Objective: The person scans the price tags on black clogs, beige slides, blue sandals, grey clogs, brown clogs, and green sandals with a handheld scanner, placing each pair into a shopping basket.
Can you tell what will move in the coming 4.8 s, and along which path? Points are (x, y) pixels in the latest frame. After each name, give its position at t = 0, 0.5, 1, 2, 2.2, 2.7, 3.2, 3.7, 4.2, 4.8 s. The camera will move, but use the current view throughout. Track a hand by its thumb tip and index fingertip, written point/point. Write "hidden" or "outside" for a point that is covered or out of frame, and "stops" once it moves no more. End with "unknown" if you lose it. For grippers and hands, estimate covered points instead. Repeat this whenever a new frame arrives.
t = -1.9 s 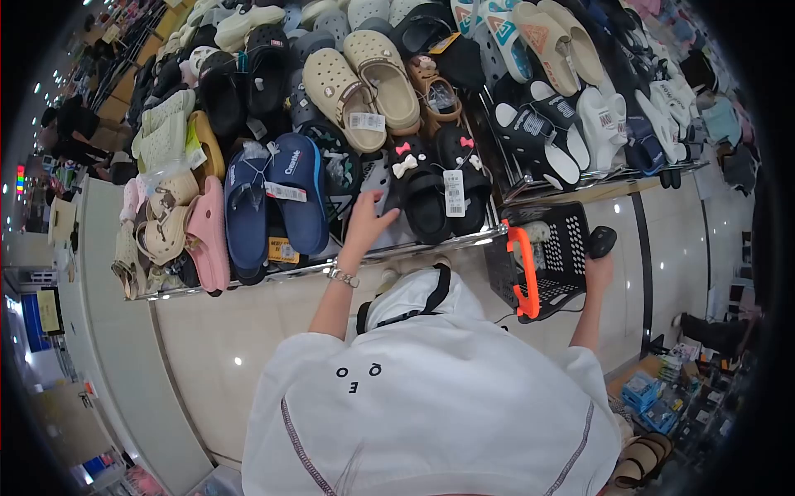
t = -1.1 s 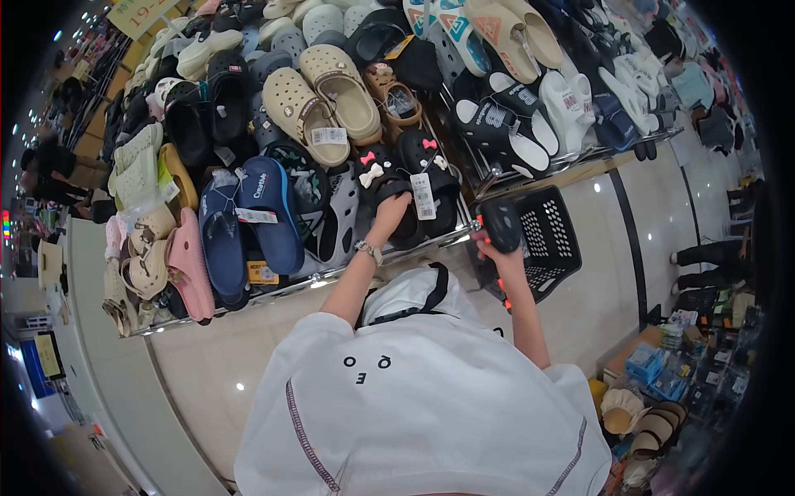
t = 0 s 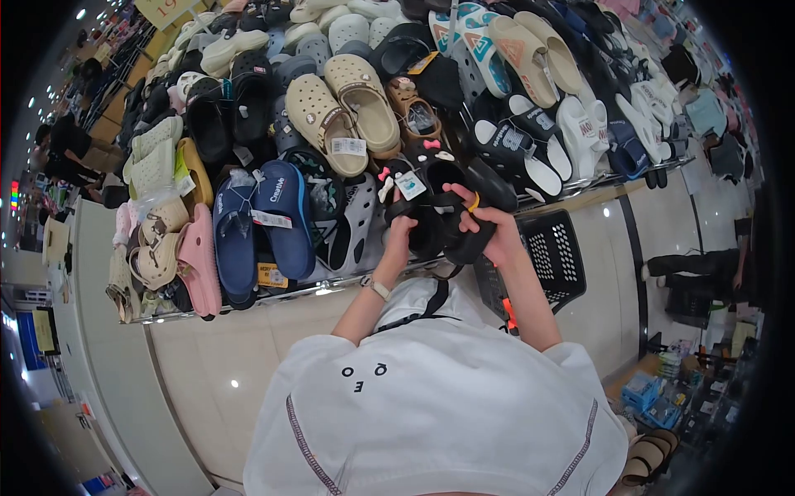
black handheld barcode scanner: (487, 195) (496, 227) (509, 239) (480, 203) (478, 204) (508, 211) (528, 239) (550, 233) (529, 234) (476, 226)
black clogs with pink bows: (426, 205) (425, 212) (433, 222) (426, 231) (425, 234) (424, 210) (421, 203) (385, 190) (365, 158) (332, 106)
left hand: (407, 216)/(404, 198) (422, 245)/(421, 238) (418, 208)/(435, 196) (445, 200)/(446, 189) (445, 195)/(447, 188) (450, 246)/(431, 248) (433, 214)/(422, 224) (382, 228)/(388, 219) (385, 203)/(377, 195) (350, 183)/(331, 167)
right hand: (478, 214)/(456, 191) (486, 235)/(477, 220) (494, 260)/(490, 243) (496, 227)/(491, 203) (493, 226)/(488, 202) (503, 236)/(506, 227) (518, 263)/(523, 255) (531, 253)/(531, 236) (509, 272)/(515, 236) (473, 271)/(467, 216)

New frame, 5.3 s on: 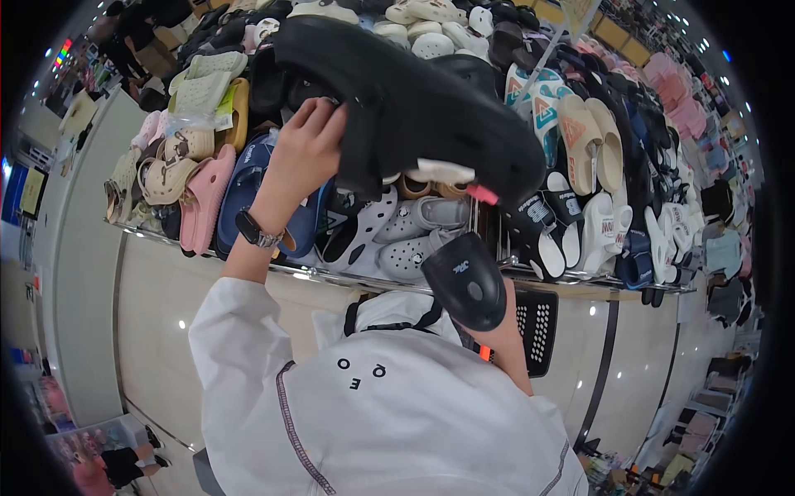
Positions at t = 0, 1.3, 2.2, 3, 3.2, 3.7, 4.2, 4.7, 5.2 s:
black handheld barcode scanner: (466, 281) (533, 329) (550, 437) (523, 316) (519, 314) (524, 322) (521, 343) (493, 342) (466, 339)
black clogs with pink bows: (404, 112) (451, 151) (528, 332) hidden hidden hidden hidden hidden hidden
beige clogs with charms: (399, 124) (399, 124) (399, 124) (396, 122) (395, 120) (403, 122) (427, 143) (454, 187) (448, 215)
left hand: (343, 142)/(356, 117) (415, 204)/(408, 167) (509, 318)/(511, 311) (406, 160)/(393, 151) (418, 126)/(400, 134) (384, 123)/(393, 119) (420, 144)/(425, 141) (448, 166)/(458, 167) (441, 204)/(446, 205)
right hand: (441, 321)/(465, 267) (503, 341)/(526, 313) (539, 426)/(542, 426) (498, 323)/(511, 315) (494, 321)/(507, 317) (499, 325)/(509, 322) (493, 342)/(511, 331) (474, 349)/(491, 334) (451, 355)/(470, 328)

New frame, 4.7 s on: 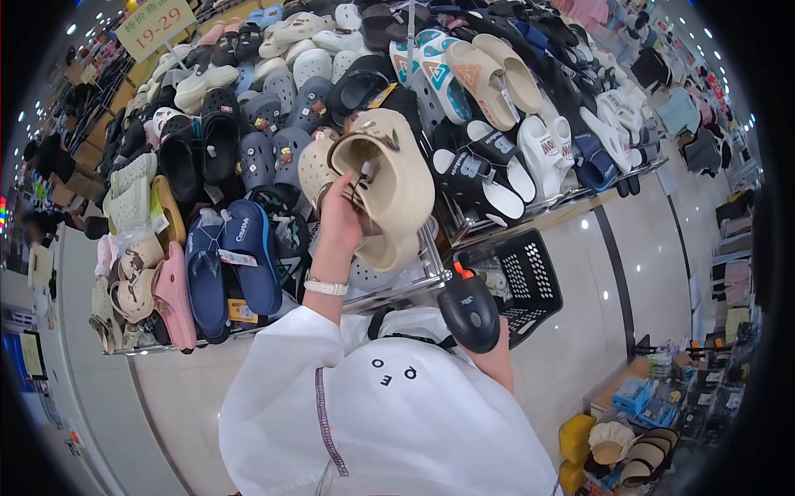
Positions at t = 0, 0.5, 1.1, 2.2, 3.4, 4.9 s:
black handheld barcode scanner: (470, 312) (446, 321) (443, 325) (433, 273) (431, 292) (559, 315)
beige clogs with charms: (373, 186) (385, 216) (380, 254) (373, 239) (388, 239) (398, 247)
left hand: (350, 173)/(362, 168) (369, 207)/(375, 205) (368, 276)/(363, 272) (392, 294)/(386, 287) (404, 291)/(398, 277) (394, 252)/(386, 258)
right hand: (455, 328)/(464, 306) (438, 341)/(445, 308) (437, 347)/(442, 314) (428, 297)/(434, 278) (438, 314)/(439, 293) (541, 329)/(551, 318)

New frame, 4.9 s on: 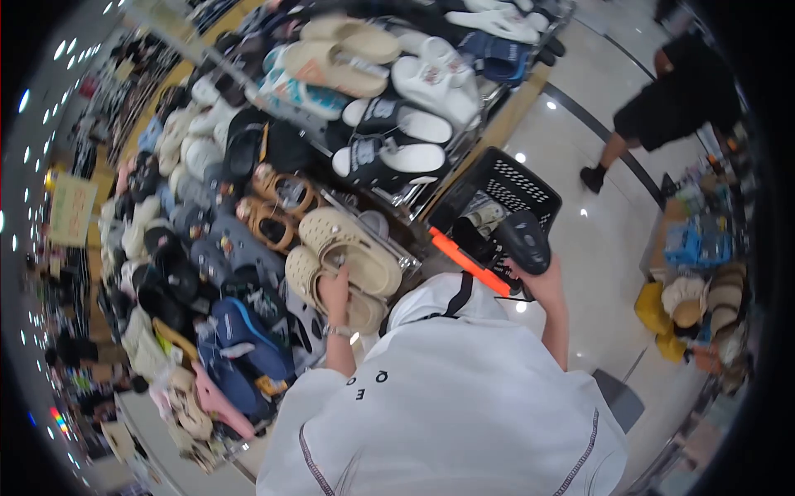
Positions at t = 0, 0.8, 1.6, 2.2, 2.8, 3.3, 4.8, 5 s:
black handheld barcode scanner: (525, 243) (607, 320) (443, 275) (355, 308) (359, 335) (384, 313) (331, 295) (332, 291)
beige clogs with charms: (344, 267) (512, 215) (475, 227) stops
navy blue slide sandals: (246, 356) (246, 356) (246, 356) (242, 352) (240, 342) (272, 270) (303, 271) (308, 268)
left hand: (346, 271)/(345, 278) (504, 234)/(494, 231) (365, 301)/(358, 295) (231, 359)/(221, 366) (226, 350)/(223, 350) (258, 287)/(250, 287) (319, 284)/(324, 281) (310, 284)/(308, 282)
right hand: (512, 269)/(518, 250) (592, 324)/(590, 324) (447, 294)/(447, 282) (365, 330)/(368, 322) (360, 353)/(363, 342) (379, 335)/(383, 333) (332, 315)/(336, 294) (336, 312)/(339, 290)

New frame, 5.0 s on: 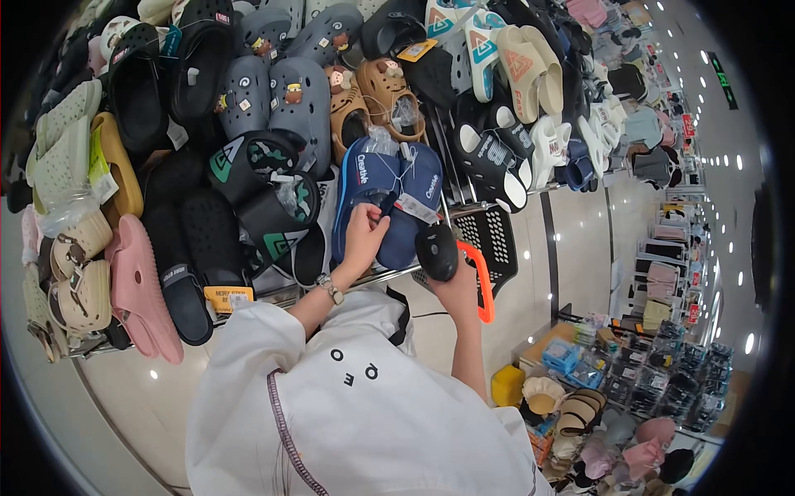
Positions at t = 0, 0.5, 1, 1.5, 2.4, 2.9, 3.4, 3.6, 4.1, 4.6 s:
black handheld barcode scanner: (436, 252) (440, 308) (462, 361) (469, 382) (512, 294) (437, 296) (445, 320) (440, 328) stops
navy blue slide sandals: (388, 201) (386, 197) (396, 199) (509, 256) (467, 234) stops
left hand: (389, 221)/(383, 216) (402, 210)/(385, 200) (421, 210)/(408, 213) (541, 265)/(535, 259) (391, 264)/(386, 253) (276, 220)/(266, 211) (395, 230)/(399, 195) (393, 231)/(403, 197) (389, 218)/(402, 195) (405, 218)/(404, 199)
right hand: (428, 274)/(444, 256) (426, 323)/(437, 308) (449, 367)/(456, 364) (460, 386)/(462, 387) (506, 313)/(505, 307) (433, 318)/(436, 307) (433, 337)/(438, 329) (427, 344)/(433, 335) stops

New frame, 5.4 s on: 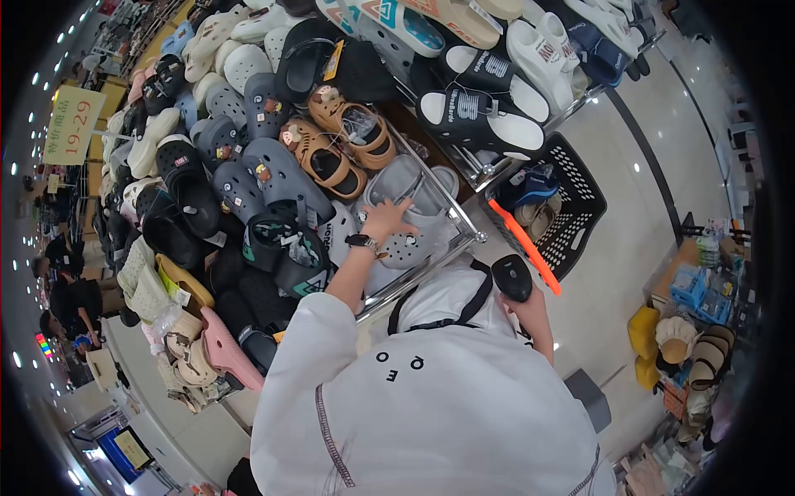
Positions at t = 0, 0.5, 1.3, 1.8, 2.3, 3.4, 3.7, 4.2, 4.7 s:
black handheld barcode scanner: (512, 278) (523, 260) (528, 281) (517, 288) (478, 272) (439, 295) (431, 289) (413, 279) (351, 274)
light grey clogs: (409, 213) (407, 214) (398, 226) (376, 252) (295, 271) (285, 233) (294, 237) (315, 240) (287, 235)
left hand: (416, 234)/(408, 204) (413, 227)/(400, 200) (399, 209)/(380, 202) (354, 217)/(359, 229) (228, 274)/(249, 281) (277, 248)/(272, 238) (280, 284)/(278, 258) (307, 275)/(292, 256) (267, 251)/(259, 246)
right hand: (502, 303)/(510, 283) (514, 281)/(523, 261) (516, 301)/(525, 284) (503, 309)/(512, 295) (472, 294)/(478, 284) (432, 317)/(438, 295) (425, 312)/(432, 292) (405, 303)/(411, 281) (352, 295)/(353, 269)

